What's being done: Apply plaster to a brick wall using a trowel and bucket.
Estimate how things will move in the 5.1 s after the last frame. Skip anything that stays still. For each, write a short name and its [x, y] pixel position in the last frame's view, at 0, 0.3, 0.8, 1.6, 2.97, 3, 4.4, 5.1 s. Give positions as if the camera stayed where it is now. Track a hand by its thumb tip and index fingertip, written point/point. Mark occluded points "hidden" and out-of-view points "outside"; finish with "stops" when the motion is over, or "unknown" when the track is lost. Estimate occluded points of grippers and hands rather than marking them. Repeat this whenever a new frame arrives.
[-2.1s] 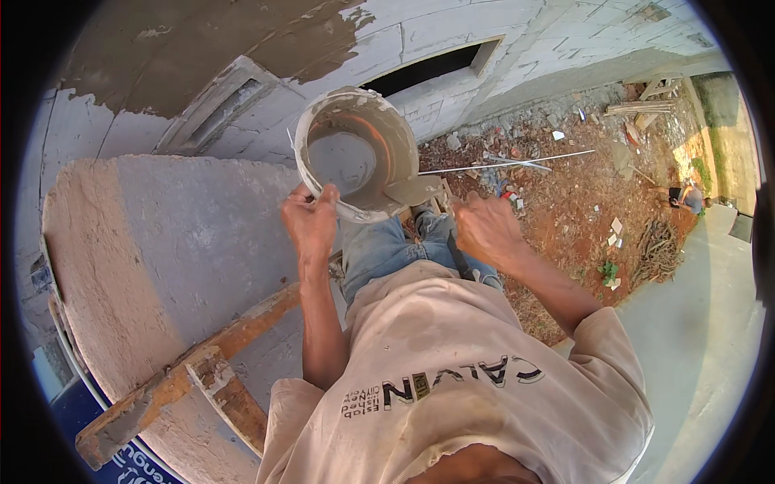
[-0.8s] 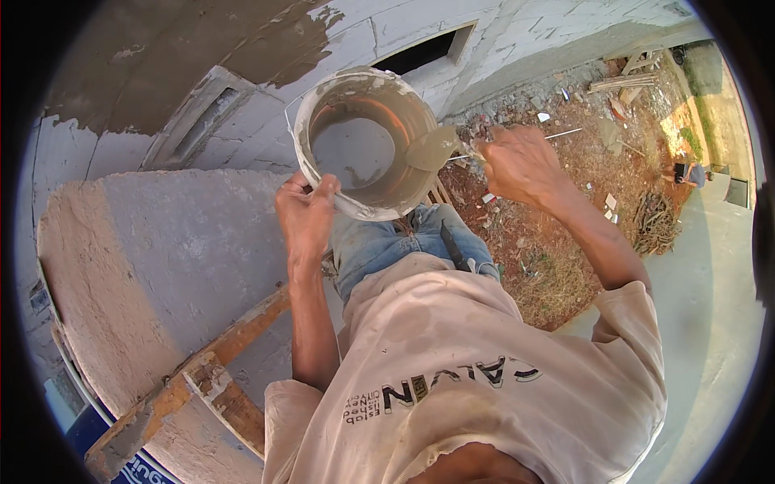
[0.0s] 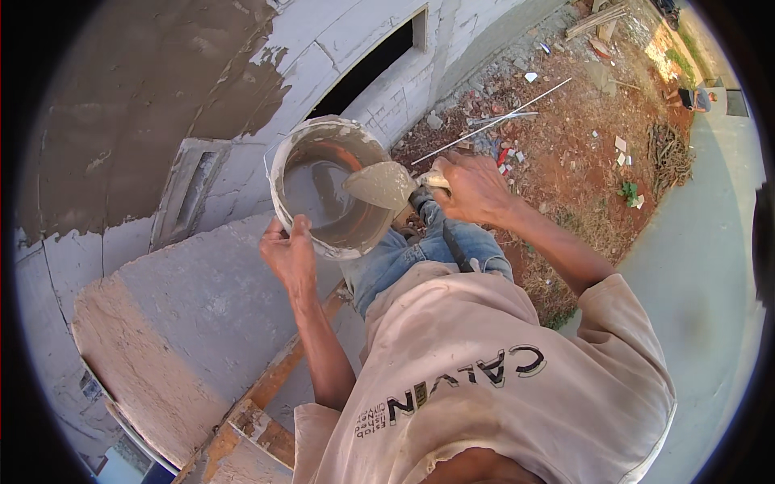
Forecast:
plaster-coated bucket: [332, 188] [317, 206] [340, 200] [360, 176] [254, 178] [252, 176] [200, 205] [208, 212]
pointed trowel with wooden handle: [397, 184] [366, 210] [352, 165] [369, 204] [381, 145] [381, 137] hidden hidden
left hand: [301, 214]/[305, 209] [277, 214]/[279, 209] [304, 208]/[294, 184] [329, 195]/[328, 168] [227, 230]/[219, 210] [228, 228]/[220, 207] [200, 254]/[196, 250] [206, 251]/[201, 249]
right hand: [445, 188]/[447, 168] [413, 216]/[415, 195] [399, 170]/[391, 148] [394, 213]/[397, 204] [414, 171]/[418, 160] [414, 166]/[419, 155] unknown

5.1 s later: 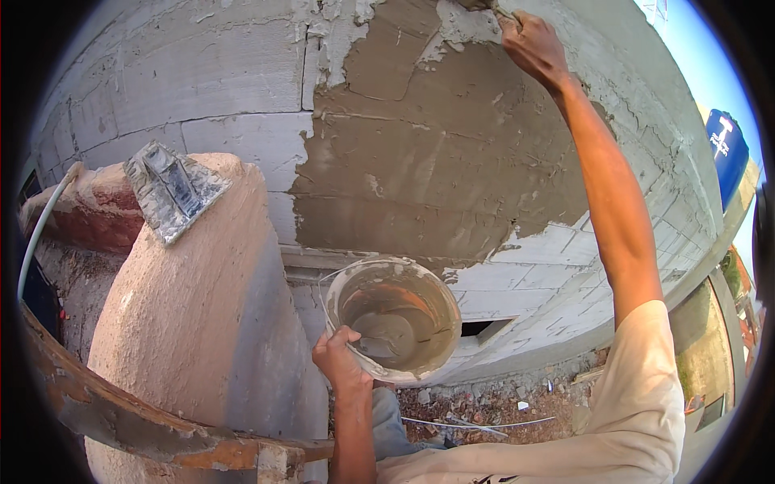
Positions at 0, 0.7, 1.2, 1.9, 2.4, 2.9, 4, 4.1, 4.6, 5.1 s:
plaster-coated bucket: [392, 319] [387, 330] [388, 329] [382, 337] [397, 325] [406, 329] [425, 321] [414, 315] [403, 307] [406, 316]
pointed trowel with wooden handle: [482, 5] [476, 28] [482, 72] [529, 57] [452, 339] [471, 369] [462, 277] [453, 241] [386, 33] [407, 14]
left hand: [351, 329]/[350, 324] [351, 339]/[343, 331] [355, 337]/[351, 328] [351, 345]/[346, 341] [362, 326]/[361, 322] [379, 333]/[378, 325] [387, 329]/[390, 319] [376, 321]/[380, 317] stops
right hand: [503, 22]/[508, 25] [508, 37]/[514, 42] [515, 94]/[524, 95] [550, 69]/[555, 90] [487, 324]/[489, 349] [502, 405]/[500, 384] [501, 303]/[492, 279] [491, 273]/[483, 245] [411, 49]/[416, 55] [429, 30]/[439, 34]

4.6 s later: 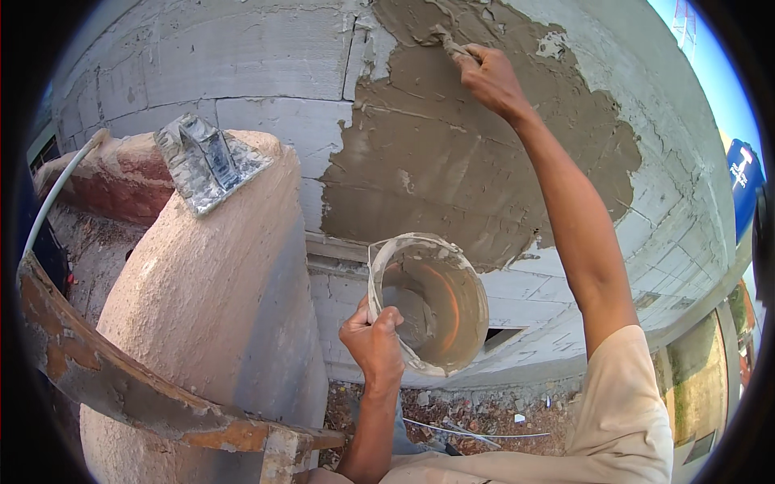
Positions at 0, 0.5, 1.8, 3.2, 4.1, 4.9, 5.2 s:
plaster-coated bucket: [427, 304] [428, 313] [430, 339] [502, 347] [421, 352] [389, 363] [381, 367]
pointed trowel with wooden handle: [436, 34] [458, 18] [560, 243] [508, 334] [548, 228] [543, 250] [540, 258]
left hand: [393, 309]/[397, 305] [394, 314]/[397, 310] [397, 334]/[402, 324] [471, 342]/[477, 338] [379, 358]/[379, 334] [346, 370]/[346, 354] [338, 372]/[338, 356]
right hand: [460, 53]/[462, 59] [478, 36]/[486, 41] [574, 257]/[565, 272] [519, 371]/[531, 354] [559, 250]/[564, 248] [605, 203]/[604, 207] [547, 264]/[555, 259]

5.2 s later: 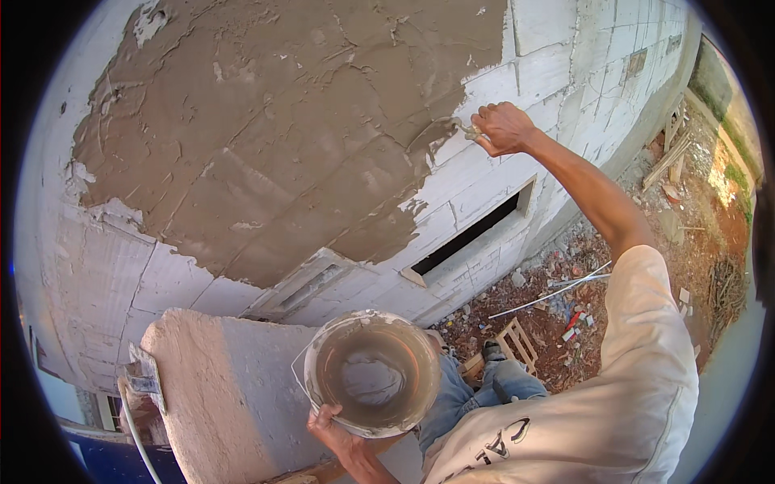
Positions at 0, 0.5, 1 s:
plaster-coated bucket: [372, 373] [373, 371] [383, 359]
pointed trowel with wooden handle: [464, 128] [484, 131] [505, 134]
left hand: [334, 405]/[329, 392] [337, 404]/[333, 393] [344, 387]/[343, 378]
right hand: [477, 129]/[483, 114] outside [520, 136]/[525, 158]

